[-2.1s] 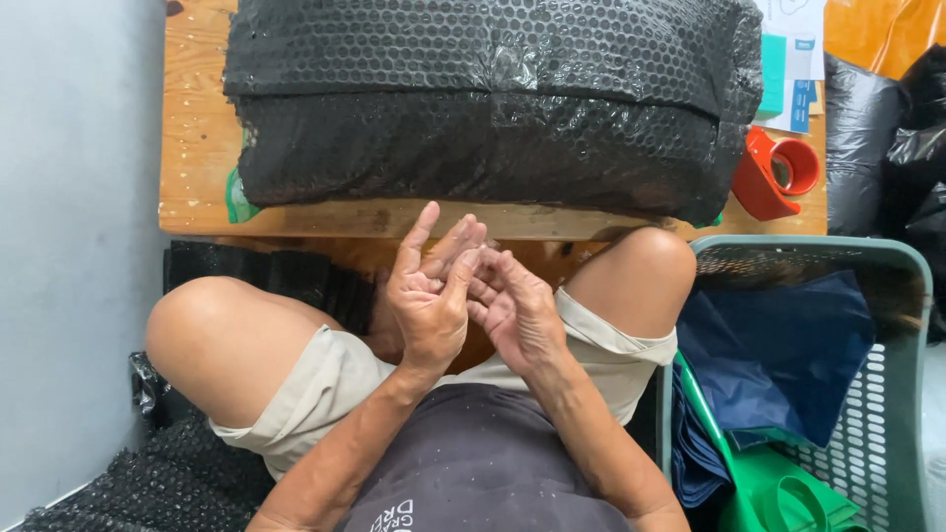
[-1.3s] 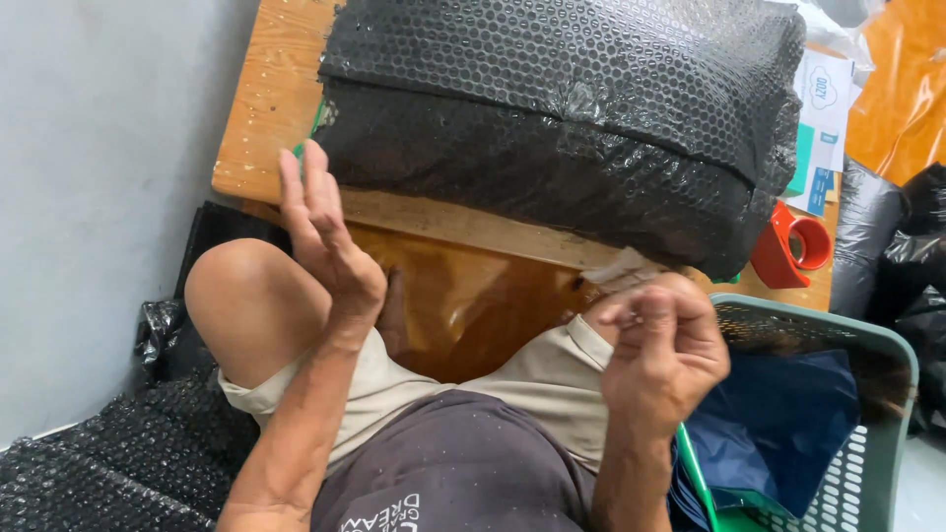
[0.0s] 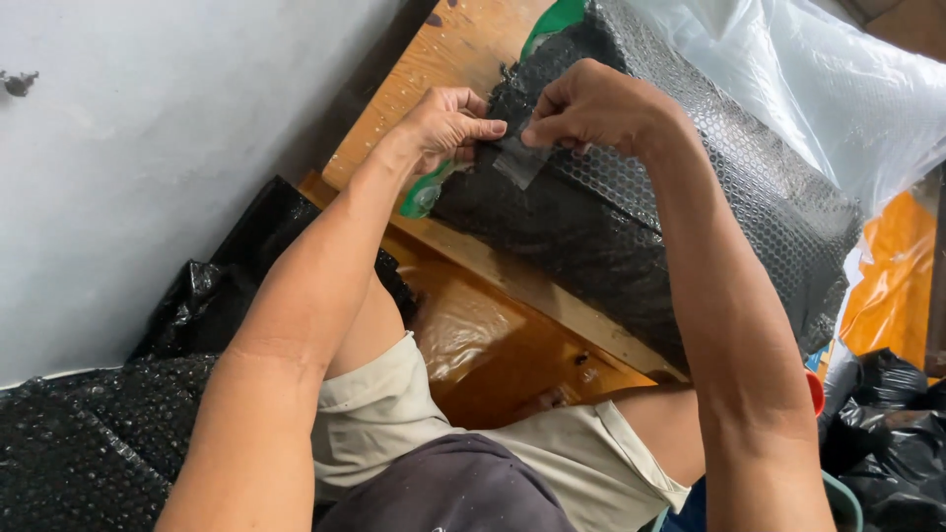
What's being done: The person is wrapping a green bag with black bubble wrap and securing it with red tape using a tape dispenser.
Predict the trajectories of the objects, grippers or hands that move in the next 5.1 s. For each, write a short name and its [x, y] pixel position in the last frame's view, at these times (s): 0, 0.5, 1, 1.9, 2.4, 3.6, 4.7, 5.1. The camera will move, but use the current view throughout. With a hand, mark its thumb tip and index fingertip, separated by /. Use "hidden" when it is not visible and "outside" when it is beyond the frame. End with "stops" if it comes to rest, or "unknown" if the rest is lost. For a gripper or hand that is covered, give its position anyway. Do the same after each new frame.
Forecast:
green bag wrapped in black bubble wrap: [628, 199] [620, 198] [652, 201] [652, 201] [662, 197] [662, 202] [661, 201] [659, 194]
strip of clear tape: [520, 160] [510, 164] [507, 164] [501, 158] [497, 162] hidden [492, 161] hidden
left hand: [502, 128]/[489, 120] [504, 129]/[487, 122] [500, 127]/[483, 124] [490, 118]/[482, 119] [488, 123]/[481, 122] [477, 141]/[473, 131] [466, 132]/[449, 83] [649, 135]/[648, 87]
right hand: [531, 143]/[536, 142] [516, 148]/[522, 143] [516, 144]/[520, 128] [524, 140]/[552, 108] [499, 149]/[545, 115] [461, 221]/[483, 161] [655, 197]/[720, 161] [643, 212]/[715, 181]

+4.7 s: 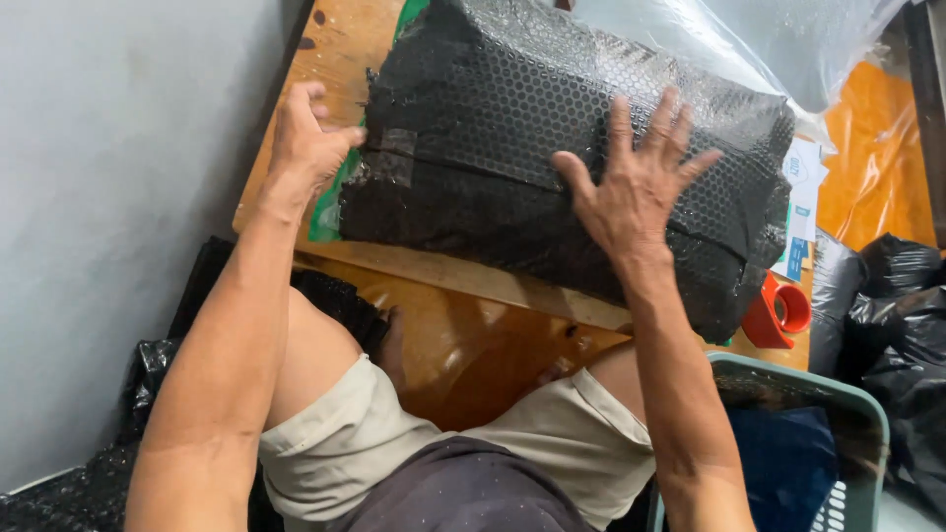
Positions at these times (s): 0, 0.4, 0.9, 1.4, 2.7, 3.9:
green bag wrapped in black bubble wrap: [569, 155] [569, 146] [583, 156] [619, 157] [571, 152] [630, 103]
left hand: [353, 138]/[319, 90] [536, 88]/[526, 32] [457, 54]/[420, 23] [413, 212]/[382, 186] [455, 172]/[419, 145] [520, 238]/[533, 163]
right hand: [558, 154]/[620, 94] [559, 170]/[626, 114] [587, 220]/[664, 189] [568, 203]/[607, 140] [507, 243]/[501, 210] [637, 93]/[677, 48]

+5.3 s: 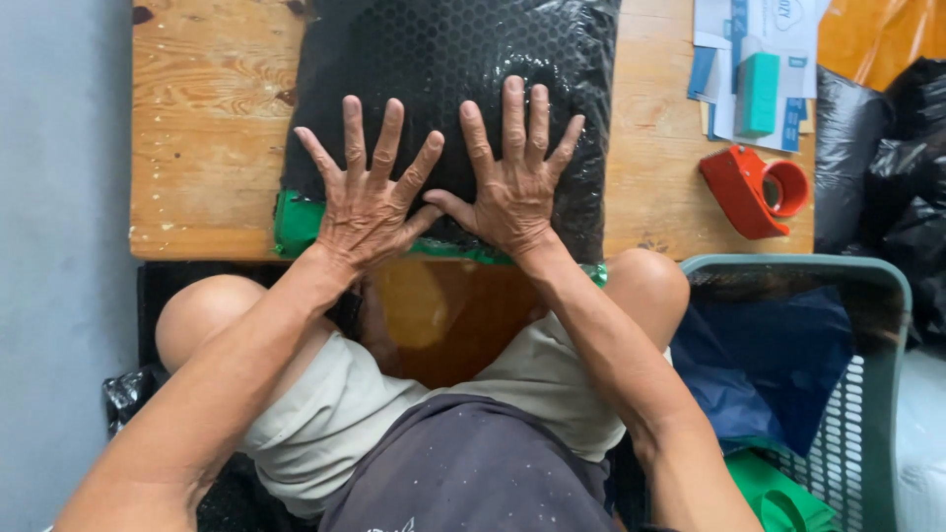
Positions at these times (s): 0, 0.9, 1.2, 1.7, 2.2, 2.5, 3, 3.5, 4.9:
green bag wrapped in black bubble wrap: [451, 89] [470, 135] stops
red tape dispenser: [754, 191] [765, 175] [642, 249] [515, 312] [490, 354] [492, 353] [500, 374] [502, 367] [624, 281]
strip of clear tape: hidden hidden hidden hidden [454, 264] [457, 269] [456, 276] [459, 275] [601, 310]
left hand: [448, 203]/[443, 139] [487, 215]/[496, 140] [482, 226]/[478, 164] [487, 251]/[497, 249] [434, 212]/[442, 224] [439, 215]/[448, 237] [429, 204]/[440, 228] [432, 201]/[442, 222] [623, 418]/[648, 402]
right hand: [420, 187]/[465, 106] [746, 203]/[782, 184] [646, 271]/[641, 251] [505, 342]/[515, 307] [492, 392]/[496, 356] [481, 382]/[493, 365] [486, 399]/[498, 392] [495, 390]/[508, 389] [595, 315]/[615, 290]

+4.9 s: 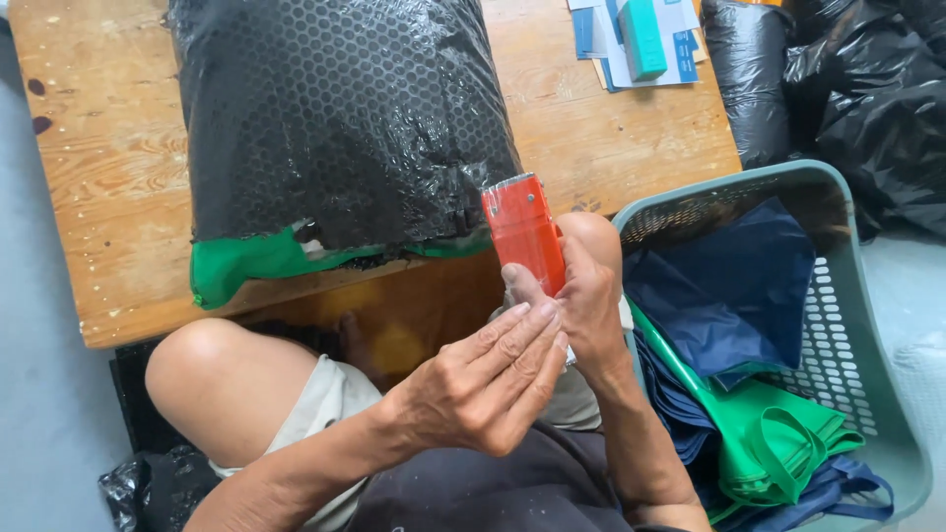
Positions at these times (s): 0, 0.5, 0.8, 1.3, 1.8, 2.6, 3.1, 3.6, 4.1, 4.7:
red tape dispenser: [525, 233] [528, 207] [567, 146] [637, 119] [617, 124] stops
strip of clear tape: [510, 266] [514, 240] [611, 393] [435, 270] [428, 307] [399, 307] [413, 331] [478, 340] [452, 333] [404, 325]
left hand: [546, 361]/[562, 338] [533, 338]/[556, 311] [633, 483]/[642, 471] [390, 264]/[406, 247] [420, 305]/[420, 287] [344, 282]/[361, 270] [363, 296]/[368, 289] [345, 314]/[357, 331] [429, 342]/[445, 339] [357, 323]/[356, 310]
right hand: [514, 274]/[528, 245] [511, 234]/[546, 224] [554, 161]/[564, 168] [617, 144]/[639, 135] [448, 261]/[432, 255] [430, 333]/[409, 291] [457, 366]/[464, 357] [503, 369]/[508, 365] [482, 356]/[459, 342] [479, 392]/[463, 362]

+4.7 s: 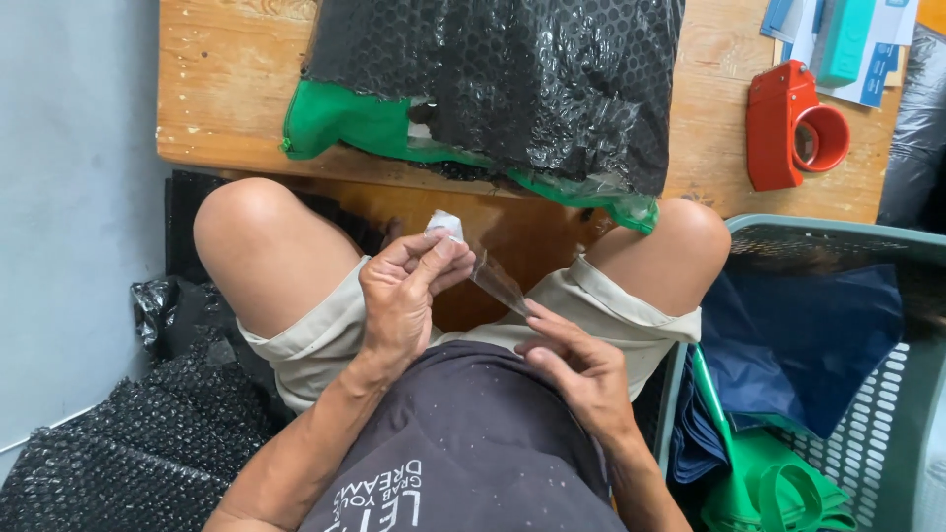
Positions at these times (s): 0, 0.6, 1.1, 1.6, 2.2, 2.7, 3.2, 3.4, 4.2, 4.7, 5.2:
green bag wrapped in black bubble wrap: [491, 77] [491, 77] [491, 77] [491, 77] [491, 77] [511, 19] [486, 29] [489, 45] [535, 32] [536, 26] [519, 39]
strip of clear tape: [485, 269] [510, 278] [515, 280] [508, 257] [579, 260] [623, 189] [659, 185] [549, 218] [507, 216] [504, 213] [499, 203]
left hand: [443, 251]/[444, 238] [506, 298]/[494, 283] [511, 292]/[498, 298] [494, 251]/[486, 256] [386, 174]/[361, 151] [404, 79]/[352, 38] [382, 146]/[350, 165] [428, 133]/[405, 149] [511, 85]/[475, 119] [498, 108]/[496, 134] [482, 120]/[481, 109]
right hand: [535, 360]/[528, 326] [544, 270]/[508, 283] [521, 273]/[508, 291] [519, 297]/[511, 273] [592, 293]/[580, 280] [688, 133]/[668, 101] [633, 235]/[641, 199] [545, 259]/[547, 232] [512, 189]/[516, 173] [512, 172]/[511, 169] [515, 209]/[525, 198]

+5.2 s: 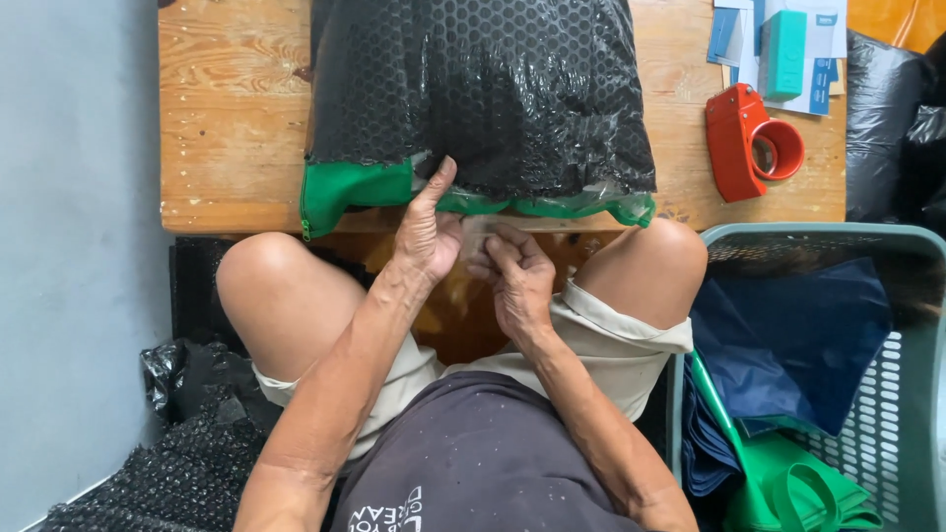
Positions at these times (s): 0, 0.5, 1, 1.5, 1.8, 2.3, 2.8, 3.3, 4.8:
green bag wrapped in black bubble wrap: [476, 92] [463, 100] [460, 102] [462, 103] [462, 103] [452, 88] [440, 71] [446, 45] [443, 49]
strip of clear tape: [476, 239] [471, 253] [471, 256] [477, 255] [474, 256] [472, 235] [471, 190] [465, 130] hidden
left hand: [450, 167]/[449, 154] [453, 173]/[439, 159] [435, 174]/[442, 168] [427, 181]/[441, 199] [482, 190]/[477, 177] [481, 187]/[480, 174] [457, 163]/[471, 153] [466, 157]/[442, 138] [455, 136]/[465, 104]
right hand: [493, 244]/[500, 232] [484, 273]/[497, 256] [494, 279]/[485, 263] [479, 278]/[480, 265] [477, 276]/[476, 262] [481, 245]/[479, 239] [478, 184]/[481, 171] [474, 116]/[489, 115] [474, 104]/[520, 69]

